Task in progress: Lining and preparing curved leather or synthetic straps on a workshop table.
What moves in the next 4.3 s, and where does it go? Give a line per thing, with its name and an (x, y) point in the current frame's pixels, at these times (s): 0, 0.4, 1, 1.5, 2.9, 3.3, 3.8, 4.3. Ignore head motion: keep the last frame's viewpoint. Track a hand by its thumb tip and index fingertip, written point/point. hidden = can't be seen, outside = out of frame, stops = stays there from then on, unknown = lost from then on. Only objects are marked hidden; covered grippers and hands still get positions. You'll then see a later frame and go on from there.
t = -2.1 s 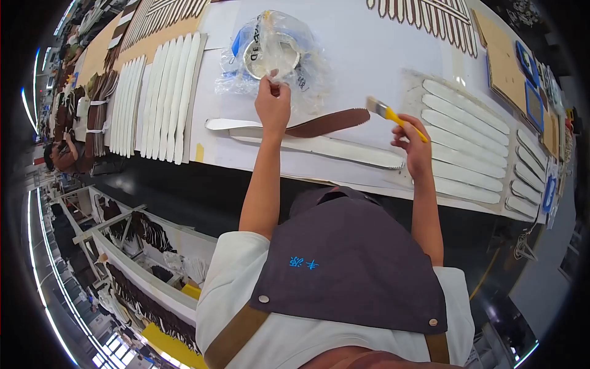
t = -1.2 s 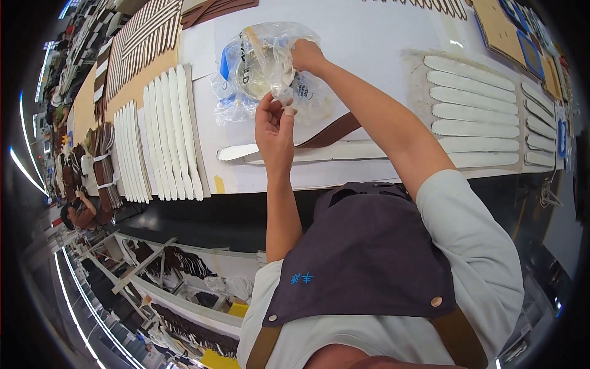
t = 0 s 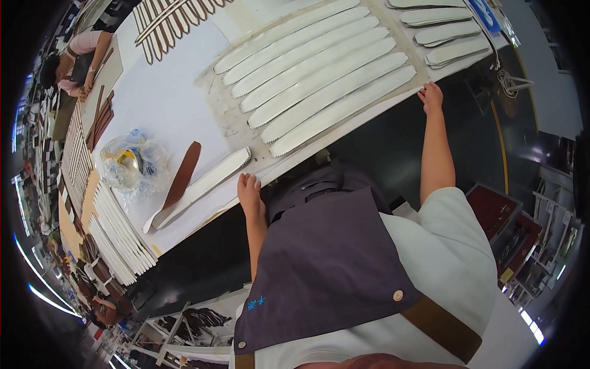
translucent sheet with white straps: (315, 76) (315, 76) (325, 72) (315, 65) (182, 235) (190, 297) (210, 311) (213, 303)
left hand: (251, 176)/(242, 173) (251, 166)/(245, 165) (249, 164)/(242, 164) (259, 157)/(253, 147) (220, 307)/(212, 302) (259, 334)/(254, 334) (289, 326)/(287, 327) (277, 313)/(275, 314)
right hand: (424, 84)/(428, 81) (427, 73)/(427, 74) (435, 68)/(433, 58) (436, 42)/(435, 30) (227, 20)/(231, 11) (130, 168)/(123, 172) (148, 251)/(143, 250) (153, 256)/(150, 253)

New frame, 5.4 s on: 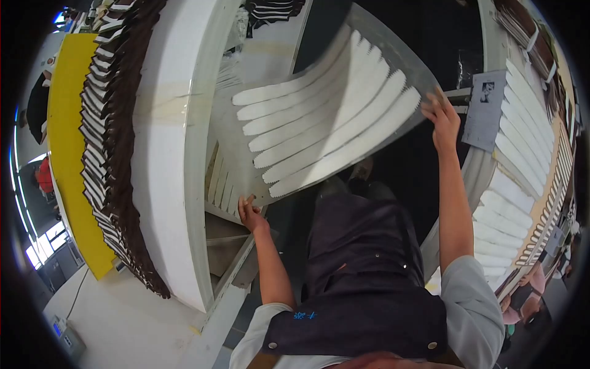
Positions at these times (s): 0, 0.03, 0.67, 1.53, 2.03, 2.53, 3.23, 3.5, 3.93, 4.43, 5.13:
translucent sheet with white straps: (327, 115) (322, 110) (274, 70) (287, 71) stops
left hand: (246, 200)/(244, 194) (246, 198)/(244, 193) (261, 176)/(254, 177) (304, 159)/(299, 159) (297, 156)/(293, 158) (294, 158)/(298, 161) (301, 199)/(306, 203) (293, 186)/(294, 188) (278, 209)/(279, 205) (286, 222)/(287, 219) (364, 263)/(365, 257)
right hand: (437, 105)/(436, 93) (429, 91)/(428, 80) (334, 8)/(329, 2) (341, 19)/(338, 16) (340, 19)/(339, 15) (346, 42)/(346, 43) (404, 109)/(402, 115) (412, 141)/(411, 134) (392, 228)/(396, 221) (381, 264)/(384, 258) (376, 325)/(375, 320)

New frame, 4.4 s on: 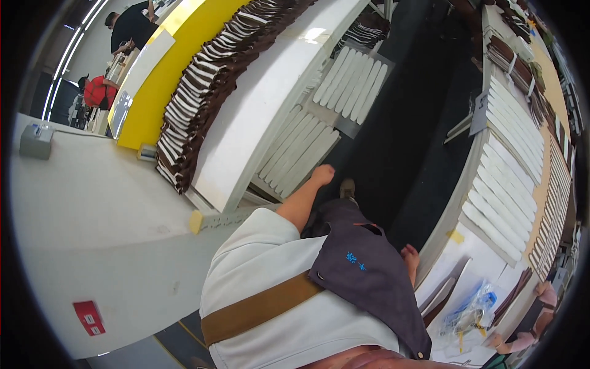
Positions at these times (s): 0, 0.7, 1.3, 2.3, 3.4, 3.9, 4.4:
left hand: (332, 173)/(333, 173) (398, 216)/(398, 215) (451, 198)/(450, 193) (470, 156)/(466, 154) (480, 167)/(489, 163) (479, 164)/(488, 168) (489, 167)/(497, 174)
right hand: (403, 249)/(406, 244) (396, 308)/(395, 304) (398, 302)/(396, 298) (427, 254)/(426, 250) (334, 225)/(334, 226) (416, 208)/(416, 208) (439, 165)/(436, 166)

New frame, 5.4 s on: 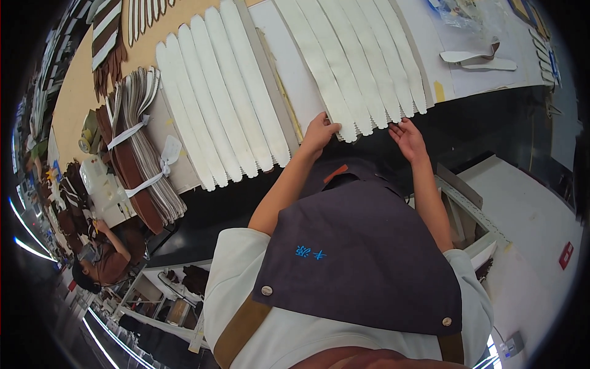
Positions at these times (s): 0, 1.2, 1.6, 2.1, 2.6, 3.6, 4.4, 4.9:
cardboard sheet with white straps: (355, 60) (353, 51) (353, 50) (351, 56) (468, 75) (524, 79) (526, 56) (526, 56)
left hand: (340, 125)/(336, 114) (295, 50)/(294, 45) (275, 16)/(278, 11) (252, 28)/(253, 24) (385, 53)/(383, 44) (507, 60)/(505, 58) (523, 83)/(521, 83) unknown
right hand: (402, 124)/(398, 116) (422, 112)/(418, 104) (419, 111)/(417, 105) (426, 105)/(423, 98) (501, 125)/(500, 116) (534, 118)/(534, 113) (519, 24)/(517, 20) (496, 77)/(492, 78)

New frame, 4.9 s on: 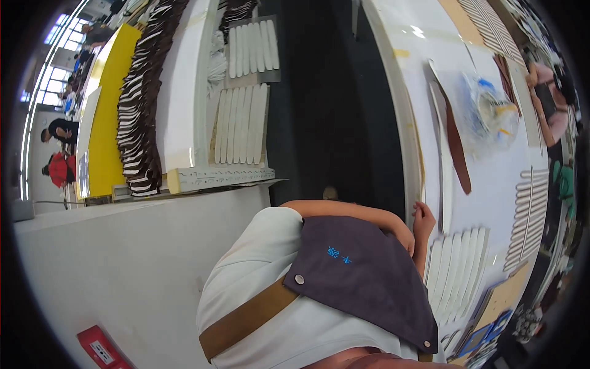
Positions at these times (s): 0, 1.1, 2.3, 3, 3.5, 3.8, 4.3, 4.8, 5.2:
translucent sheet with white straps: (253, 48) (253, 48) (253, 48) (254, 46) (254, 19) (269, 5) outside outside (411, 18)
right hand: (420, 208)/(417, 202) (363, 52)/(361, 56) (290, 24)/(294, 26) (275, 20)/(272, 21) (289, 2)/(286, 2) outside outside (444, 33)/(446, 30) (494, 78)/(495, 74)

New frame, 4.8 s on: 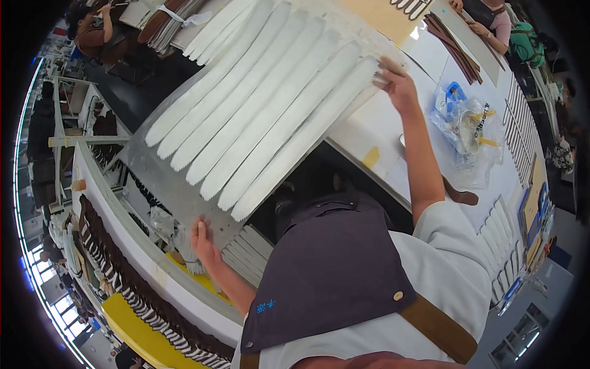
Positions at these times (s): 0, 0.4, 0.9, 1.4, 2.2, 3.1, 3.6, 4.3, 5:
translucent sheet with white straps: (263, 111) (346, 91) (350, 86) (350, 89) (354, 86) stops
left hand: (199, 224)/(198, 218) (277, 174)/(276, 167) (316, 178)/(312, 169) (318, 173)/(316, 168) (309, 192)/(315, 194) (405, 256)/(403, 259) (442, 247)/(439, 246) (466, 209)/(468, 195) (464, 232)/(467, 224)
right hand: (385, 73)/(381, 60) (443, 63)/(439, 54) (433, 41)/(433, 37) (413, 105)/(408, 100) (389, 193)/(384, 190) (423, 267)/(420, 267) (428, 294)/(429, 292) (482, 273)/(483, 273) (481, 270)/(480, 271)

